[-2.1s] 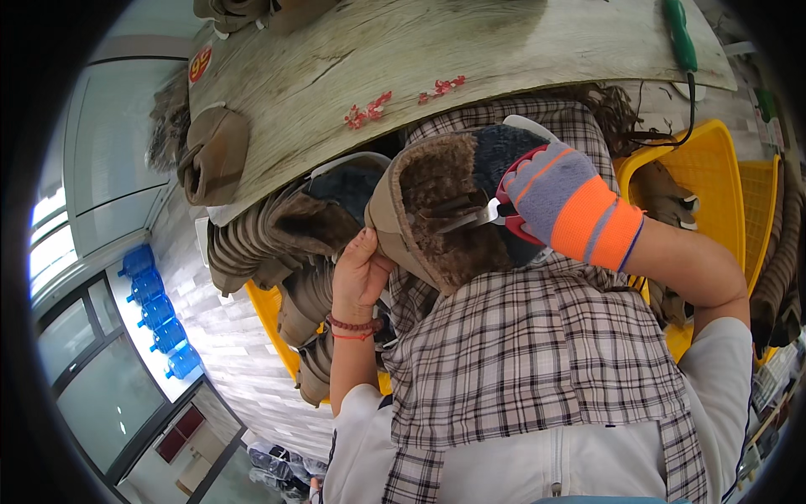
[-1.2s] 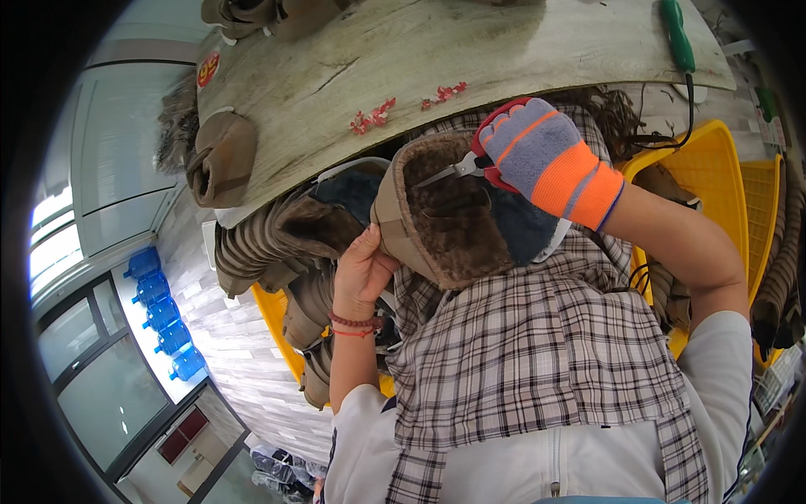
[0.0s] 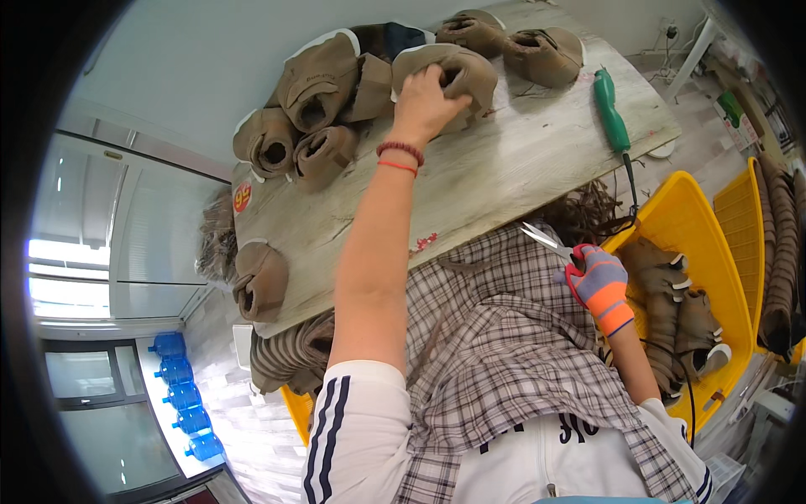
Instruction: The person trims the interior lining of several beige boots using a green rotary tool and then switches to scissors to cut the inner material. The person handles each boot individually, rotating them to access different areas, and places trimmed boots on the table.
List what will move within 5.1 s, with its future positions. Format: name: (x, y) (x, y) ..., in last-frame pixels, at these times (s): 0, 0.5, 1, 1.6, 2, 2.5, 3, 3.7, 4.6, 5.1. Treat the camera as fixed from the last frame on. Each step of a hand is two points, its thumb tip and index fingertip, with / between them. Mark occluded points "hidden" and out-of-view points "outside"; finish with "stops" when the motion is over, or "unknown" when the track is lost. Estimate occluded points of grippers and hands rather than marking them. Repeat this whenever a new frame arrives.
red-handled scissors: (563, 251) (564, 251) (530, 245) (468, 305) (462, 309) (445, 316) (460, 318) (458, 309) (438, 284) (526, 238)
beige fur-lined boot upper: (259, 280) (259, 280) (269, 264) (429, 314) (425, 315) (427, 317) (428, 316) (429, 315) (433, 318) (345, 107)
left hand: (468, 107)/(444, 79) (311, 208)/(297, 193) (241, 319)/(247, 306) (377, 343)/(386, 330) (380, 348)/(384, 337) (376, 346)/(386, 331) (381, 347)/(386, 334) (379, 343)/(386, 333) (375, 339)/(387, 325) (361, 181)/(342, 164)
right hand: (568, 269)/(578, 257) (568, 266)/(577, 251) (536, 265)/(541, 243) (485, 307)/(486, 290) (479, 310)/(482, 292) (464, 312)/(468, 300) (480, 320)/(479, 302) (476, 308)/(477, 290) (461, 280)/(457, 266) (530, 259)/(547, 238)

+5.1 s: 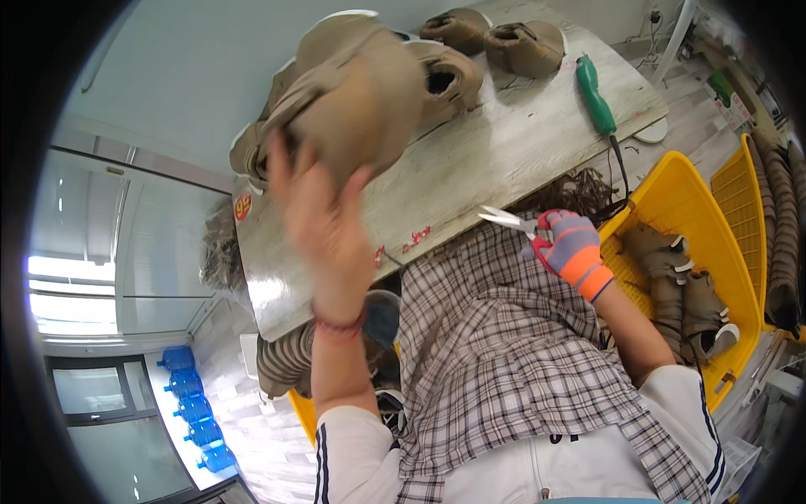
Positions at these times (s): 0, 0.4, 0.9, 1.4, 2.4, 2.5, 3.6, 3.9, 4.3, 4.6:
red-handled scissors: (528, 227) (542, 238) (553, 236) (492, 245) (439, 297) (439, 297) (441, 273) (435, 261) (435, 261) (453, 245)
beige fur-lined boot upper: (346, 101) (432, 54) (438, 65) stops
beige fur-lined boot upper: (325, 163) (325, 163) (324, 161) (364, 256) (428, 300) (429, 300) (434, 300) (437, 300) (439, 299) (423, 293)
left hand: (363, 168)/(344, 152) (478, 83)/(443, 67) (321, 176)/(307, 172) (298, 303)/(309, 287) (383, 331)/(388, 319) (383, 331)/(388, 319) (383, 327)/(390, 317) (381, 326)/(387, 315) (381, 324)/(392, 314) (363, 326)/(369, 313)
right hand: (532, 247)/(548, 226) (550, 253)/(560, 239) (558, 252)/(566, 239) (511, 257)/(510, 231) (463, 282)/(462, 276) (463, 282)/(462, 277) (462, 265)/(461, 249) (456, 250)/(453, 236) (456, 249)/(454, 241) (475, 247)/(470, 229)

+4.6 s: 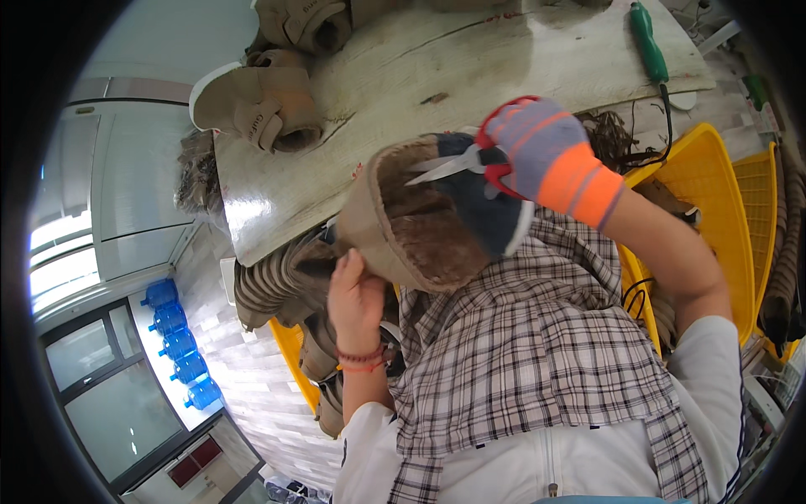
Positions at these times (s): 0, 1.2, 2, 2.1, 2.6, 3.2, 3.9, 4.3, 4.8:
red-handled scissors: (471, 159) (563, 173) (452, 241) (439, 241) (405, 235) (429, 237) (413, 274) (410, 276) (435, 274)
beige fur-lined boot upper: (422, 214) (429, 74) stops
beige fur-lined boot upper: (258, 106) (254, 136) (409, 261) (409, 267) (410, 272) (406, 277) (398, 276) stops
left hand: (350, 254)/(358, 237) (229, 165)/(218, 149) (374, 288)/(378, 274) (377, 290)/(377, 283) (375, 289)/(374, 286) (371, 298)/(372, 287) (394, 310)/(384, 278) stops
right hand: (498, 164)/(496, 141) (577, 190)/(586, 178) (476, 240)/(475, 221) (465, 237)/(465, 221) (429, 221)/(427, 212) (458, 244)/(457, 219) (444, 249)/(444, 244) (445, 258)/(442, 253) (469, 268)/(470, 254)

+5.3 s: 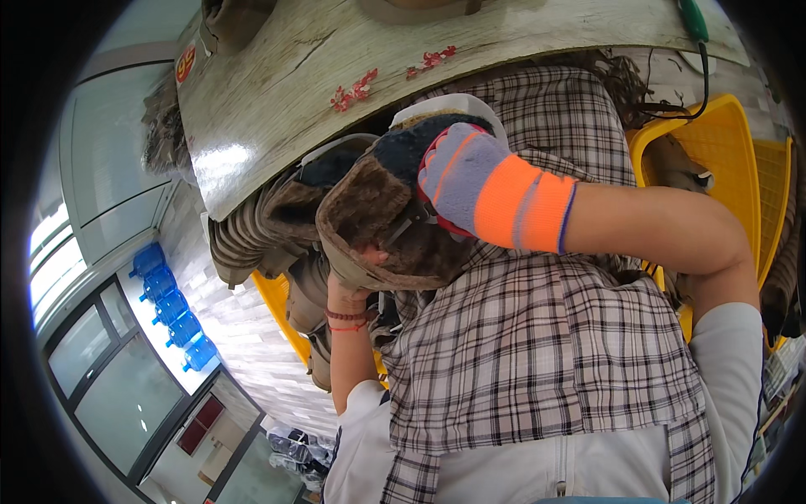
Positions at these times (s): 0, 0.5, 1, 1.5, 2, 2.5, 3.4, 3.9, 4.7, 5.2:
red-handled scissors: (416, 214) (412, 214) (479, 186) (538, 159) (548, 161) (560, 139) (446, 189) (441, 186) (464, 200) (486, 168)
beige fur-lined boot upper: (388, 212) (386, 212) (395, 200) outside outside stops
beige fur-lined boot upper: (237, 23) (237, 23) (237, 23) (237, 23) (237, 23) (184, 84) (421, 189) (422, 189) stops
left hand: (377, 253)/(365, 221) (372, 250)/(365, 222) (365, 238)/(361, 221) outside outside (131, 176)/(135, 157) (350, 245)/(360, 222) unknown
right hand: (453, 197)/(454, 189) (457, 192)/(457, 187) (503, 200)/(506, 173) (553, 179)/(562, 160) (559, 178)/(566, 162) (571, 165)/(581, 144) (480, 170)/(487, 160) (481, 171)/(481, 159) (498, 198)/(508, 184) (517, 185)/(521, 143)

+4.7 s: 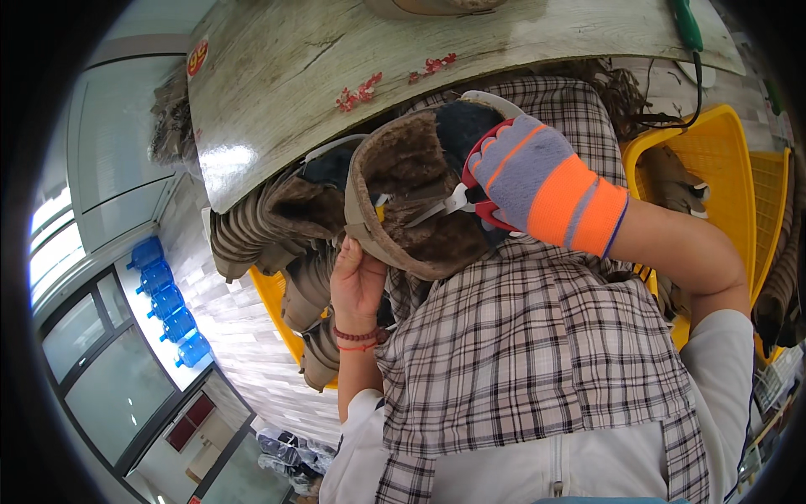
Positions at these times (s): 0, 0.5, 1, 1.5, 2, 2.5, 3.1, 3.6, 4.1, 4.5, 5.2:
red-handled scissors: (458, 199) (480, 169) (485, 132) (533, 115) (557, 128) (539, 122) (533, 123) (638, 28) outside outside outside
beige fur-lined boot upper: (422, 192) (425, 189) (426, 174) (225, 9) outside outside (240, 84) outside stops
left hand: (352, 242)/(361, 219) (347, 239)/(360, 214) (326, 198)/(343, 175) (262, 212)/(224, 175) outside outside (238, 163)/(223, 149) (182, 110)/(168, 109) outside outside (269, 37)/(256, 33)
right hand: (491, 198)/(501, 184) (510, 185)/(514, 146) (508, 147)/(512, 118) (550, 138)/(564, 117) (567, 157)/(574, 145) (550, 147)/(558, 129) (553, 148)/(556, 138) (620, 31)/(614, 16) outside outside outside

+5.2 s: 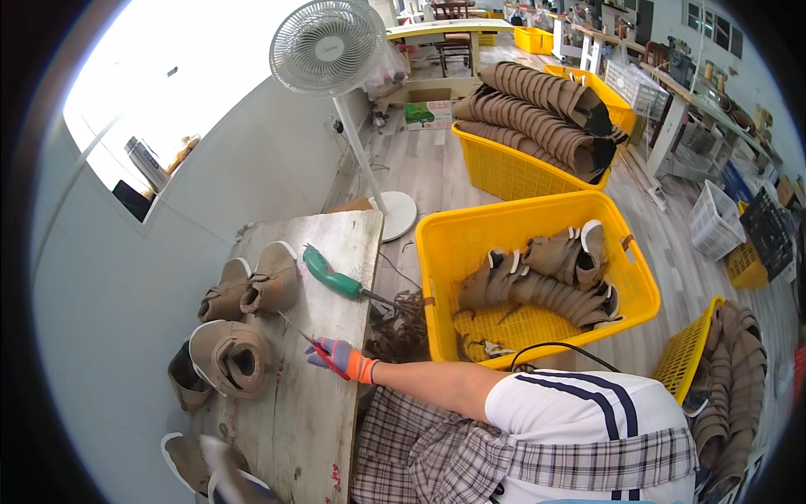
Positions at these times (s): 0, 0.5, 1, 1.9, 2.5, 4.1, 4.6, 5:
red-handled scissors: (312, 343) (317, 372) (381, 480) (372, 470) (387, 487) outside (406, 489) (365, 420)
beige fur-lined boot upper: (224, 469) (413, 489) outside outside outside outside outside outside
right hand: (310, 358)/(308, 351) (321, 378)/(317, 375) (402, 485)/(387, 470) (387, 464)/(379, 456) (395, 474)/(381, 468) (418, 485)/(409, 483) (415, 480)/(402, 474) (379, 428)/(366, 415)

